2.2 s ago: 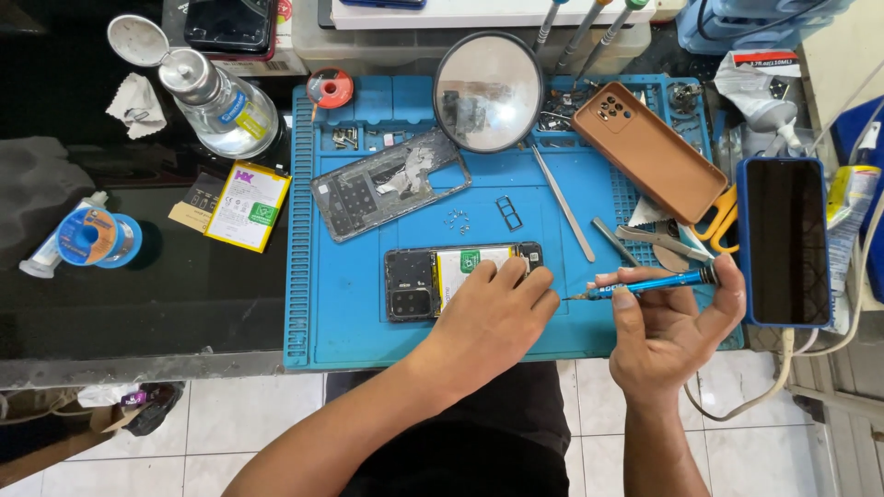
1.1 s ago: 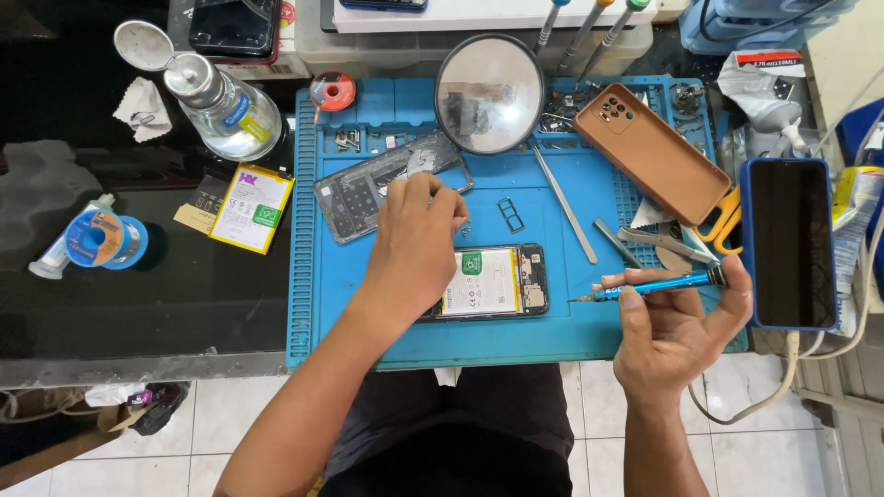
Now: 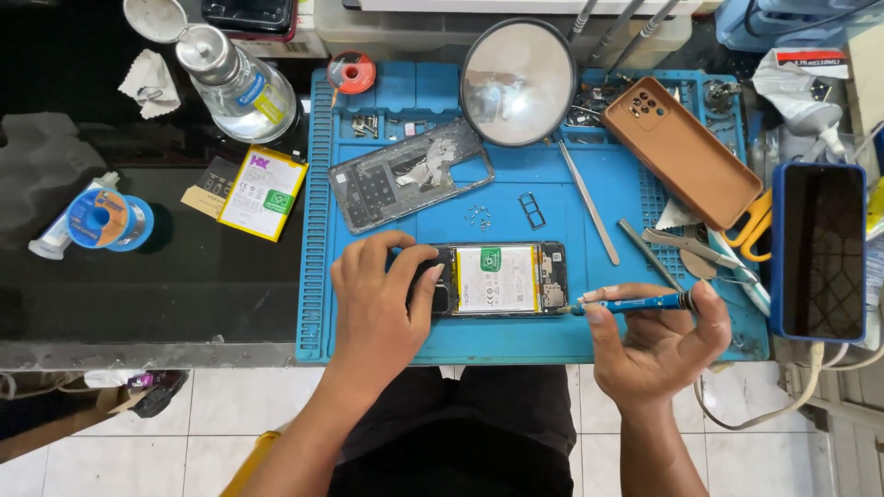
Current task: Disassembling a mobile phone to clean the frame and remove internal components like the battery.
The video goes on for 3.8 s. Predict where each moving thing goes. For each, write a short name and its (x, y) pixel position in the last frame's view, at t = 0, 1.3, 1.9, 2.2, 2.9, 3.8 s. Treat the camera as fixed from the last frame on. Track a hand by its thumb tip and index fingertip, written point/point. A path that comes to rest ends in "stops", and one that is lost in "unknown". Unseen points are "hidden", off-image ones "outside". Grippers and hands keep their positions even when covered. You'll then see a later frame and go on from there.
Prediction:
blue metal precision screwdriver: (630, 305) (607, 304) (601, 301) (599, 302) (599, 299) (603, 296)
left hand: (434, 272)/(431, 257) (433, 270)/(430, 255) (433, 271)/(430, 254) (432, 271)/(429, 254) (473, 322)/(471, 303) (470, 320)/(473, 301)
right hand: (599, 306)/(695, 288) (578, 317)/(631, 294) (581, 308)/(637, 279) (555, 314)/(637, 286) (563, 316)/(642, 281) (568, 317)/(647, 273)

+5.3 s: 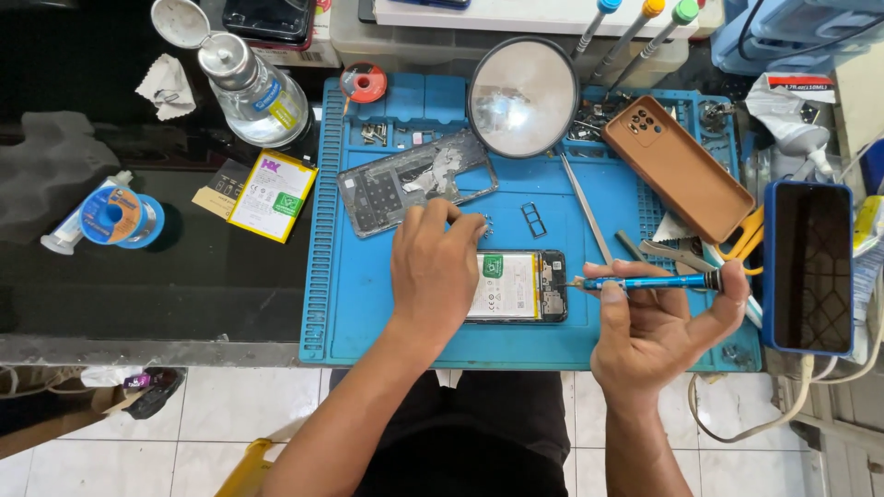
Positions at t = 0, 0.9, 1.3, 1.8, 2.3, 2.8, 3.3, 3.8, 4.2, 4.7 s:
opened phone with exposed battery: (490, 286) (490, 286) (490, 286) (490, 286) (490, 286) (490, 286) (485, 297) (488, 303) (497, 322) (476, 349)
blue metal precision screwdriver: (646, 283) (628, 283) (633, 286) (656, 291) (660, 292) (659, 282) (605, 294) stops
left hand: (478, 226)/(479, 225) (448, 264)/(450, 252) (444, 266)/(447, 252) (451, 276)/(446, 243) (447, 328)/(430, 243) (442, 333)/(419, 245) (442, 351)/(419, 273) (445, 354)/(404, 270) (434, 344)/(410, 375) (488, 409)/(528, 270)
right hand: (619, 282)/(724, 266) (590, 282)/(691, 256) (596, 282)/(697, 259) (631, 280)/(746, 266) (642, 281)/(750, 266) (632, 276)/(724, 247) (602, 308)/(611, 273) (577, 319)/(598, 275) (539, 338)/(534, 302) (522, 354)/(501, 339)

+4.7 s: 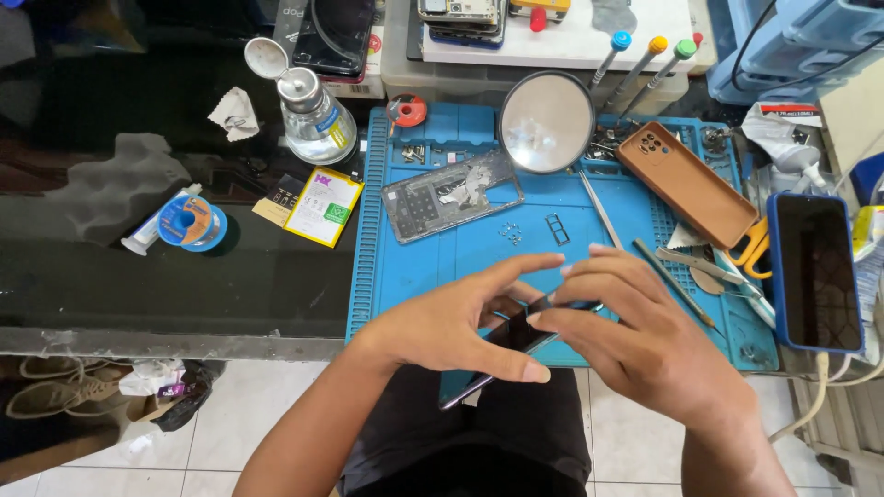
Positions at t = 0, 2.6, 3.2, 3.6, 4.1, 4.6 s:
opened phone with exposed battery: (514, 338) (447, 276) (457, 273) (497, 269) (514, 270) (521, 269)
left hand: (537, 375)/(562, 261) (434, 229)/(492, 212) (443, 228)/(500, 209) (501, 240)/(488, 185) (543, 256)/(486, 179) (551, 257)/(483, 180)
right hand: (562, 331)/(543, 318) outside unknown

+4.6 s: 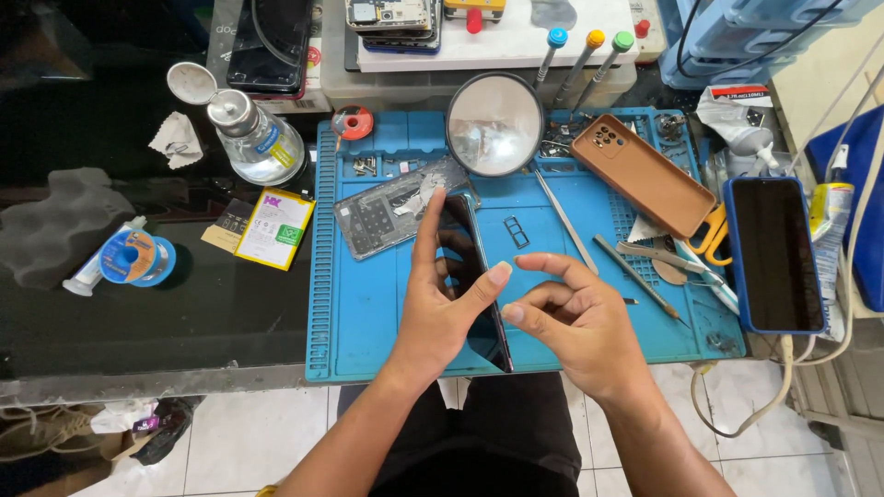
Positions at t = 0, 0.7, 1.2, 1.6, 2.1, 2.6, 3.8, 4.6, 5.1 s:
opened phone with exposed battery: (481, 280) (477, 280) (469, 279) (450, 282) (454, 304) (459, 305) (480, 293) (476, 324) (468, 327)
left hand: (504, 269)/(435, 194) (498, 266)/(433, 192) (480, 263)/(424, 196) (464, 288)/(404, 207) (424, 276)/(464, 225) (430, 278)/(469, 225) (477, 271)/(504, 241) (474, 301)/(498, 290) (463, 293)/(491, 278)
right hand: (509, 312)/(517, 262) (519, 304)/(532, 254) (515, 369)/(523, 288) unknown

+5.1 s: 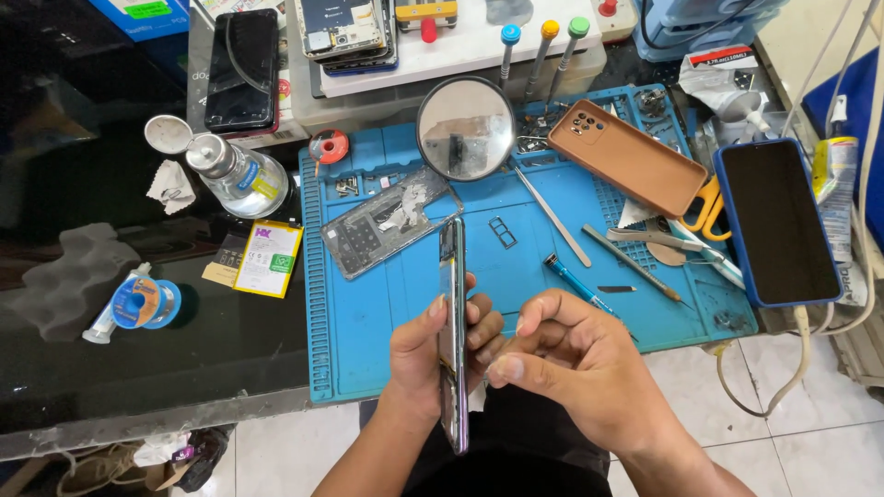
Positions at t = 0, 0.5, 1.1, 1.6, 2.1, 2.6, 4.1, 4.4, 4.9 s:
opened phone with exposed battery: (454, 334) (463, 330) (460, 320) (459, 318) (448, 331) (475, 374) (474, 366) (463, 369) (465, 335)
left hand: (445, 302)/(473, 283) (455, 305)/(468, 305) (460, 301)/(462, 276) (460, 301)/(462, 273) (462, 344)/(422, 331) (481, 417)/(477, 429) (493, 423)/(492, 427) (442, 424)/(453, 420) (479, 333)/(463, 312)
right hand: (502, 365)/(525, 341) (502, 353)/(520, 326) (511, 345)/(526, 316) (509, 342)/(523, 311) (589, 326)/(596, 295) (552, 336)/(557, 307) (559, 432)/(513, 312) (583, 417)/(536, 298) (520, 321)/(523, 276)

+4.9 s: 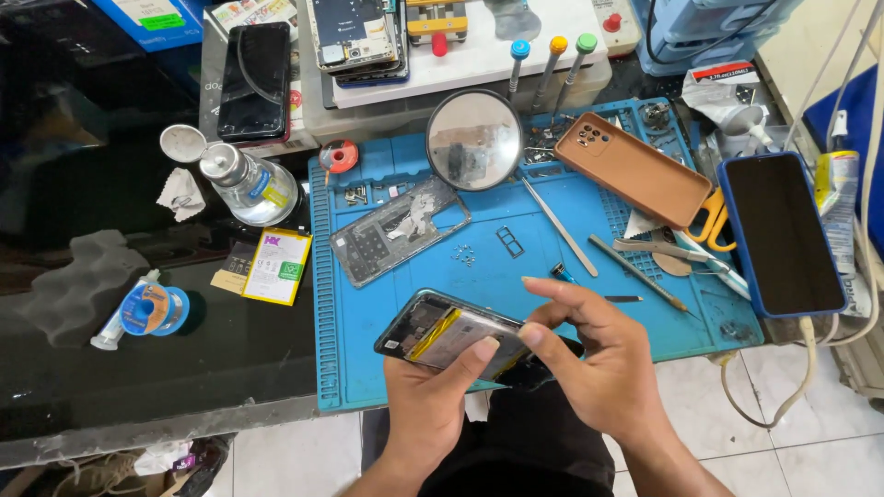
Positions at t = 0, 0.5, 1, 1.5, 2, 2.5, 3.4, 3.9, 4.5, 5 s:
opened phone with exposed battery: (472, 341) (495, 318) (470, 329) (463, 327) (520, 310) (513, 321) (447, 274) (463, 270) (458, 271) (454, 274)
left hand: (486, 339)/(470, 318) (470, 341)/(391, 257) (473, 346)/(383, 265) (432, 317)/(403, 252) (560, 393)/(471, 287) (481, 375)/(510, 297) (476, 265)/(401, 188) (502, 263)/(445, 184) (494, 263)/(438, 187) (487, 267)/(432, 190)
right hand: (527, 327)/(530, 283) (520, 350)/(532, 322) (516, 370)/(507, 335) (531, 369)/(522, 343) (579, 316)/(575, 304) (586, 279)/(554, 262) (505, 345)/(498, 310) (512, 337)/(505, 329) (512, 336)/(496, 326) (505, 335)/(491, 323)

